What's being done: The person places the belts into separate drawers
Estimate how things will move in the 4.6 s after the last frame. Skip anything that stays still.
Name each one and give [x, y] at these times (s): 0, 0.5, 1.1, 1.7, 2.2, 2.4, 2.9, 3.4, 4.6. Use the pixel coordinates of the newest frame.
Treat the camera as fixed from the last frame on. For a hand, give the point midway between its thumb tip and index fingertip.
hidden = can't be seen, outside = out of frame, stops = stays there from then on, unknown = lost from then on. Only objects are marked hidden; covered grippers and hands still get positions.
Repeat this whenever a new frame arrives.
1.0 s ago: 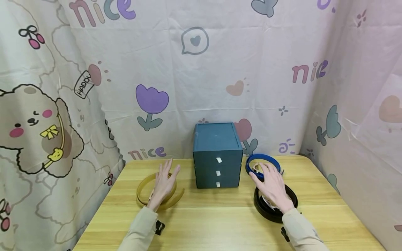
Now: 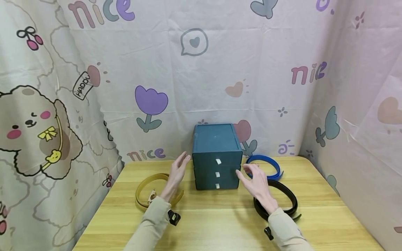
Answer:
left hand: [183, 155] [187, 151] [189, 149] stops
right hand: [236, 171] [226, 170] [216, 167] [213, 165] [213, 165] [213, 166] [213, 166] [213, 168] [214, 174]

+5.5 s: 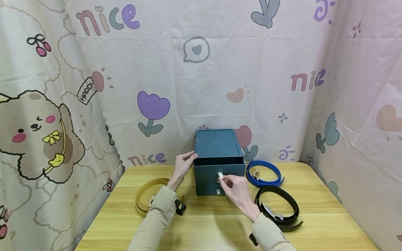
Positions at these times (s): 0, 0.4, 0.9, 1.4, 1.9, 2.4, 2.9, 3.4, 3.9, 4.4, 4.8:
teal top drawer with white pull tab: [220, 172] [220, 173] [220, 174] [220, 175] [220, 176] [220, 178] [220, 180] [220, 182] [221, 184] [222, 186] [222, 188]
right hand: [215, 182] [215, 183] [216, 186] [218, 188] [218, 191] [218, 193] [219, 196] [219, 198] [221, 201] [221, 205] [221, 207]

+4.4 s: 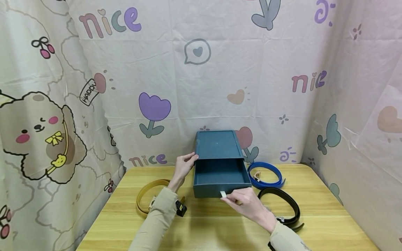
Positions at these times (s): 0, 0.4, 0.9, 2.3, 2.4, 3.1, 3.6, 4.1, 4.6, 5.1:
right hand: [222, 206] [221, 207] [222, 210] [221, 210] [221, 209] [236, 201] [256, 198] [271, 214] [274, 226] [275, 230]

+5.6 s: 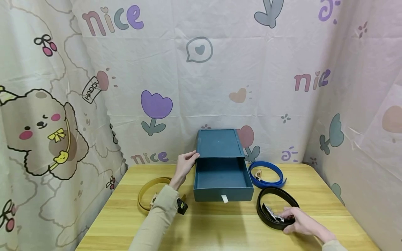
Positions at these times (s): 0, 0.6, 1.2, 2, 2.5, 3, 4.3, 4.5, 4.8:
coiled black belt: [278, 208] [278, 207] [277, 206] [279, 190] [281, 178] [276, 169] [235, 171] [232, 174] [229, 176]
right hand: [279, 229] [279, 225] [278, 222] [280, 206] [282, 194] [279, 184] [237, 185] [234, 186] [231, 187]

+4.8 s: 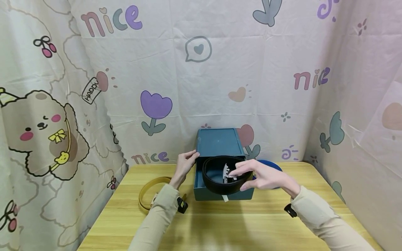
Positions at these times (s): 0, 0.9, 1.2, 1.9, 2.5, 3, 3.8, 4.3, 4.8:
coiled black belt: [227, 175] [223, 173] [222, 172] stops
right hand: [231, 186] [225, 181] [223, 180] [223, 179] [223, 182] [223, 183] [223, 184] [224, 183] [225, 180]

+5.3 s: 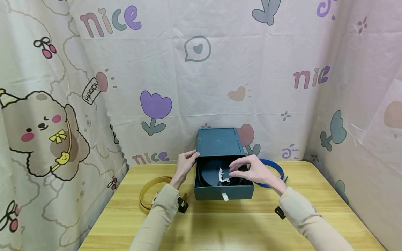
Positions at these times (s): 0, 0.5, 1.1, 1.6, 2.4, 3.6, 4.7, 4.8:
teal top drawer with white pull tab: [224, 190] [224, 190] [224, 190] [223, 190] [223, 188] [222, 183] [222, 174] [222, 173]
right hand: [227, 173] [228, 173] [222, 198] [220, 201] [220, 198] [218, 192] [218, 182] [218, 181]

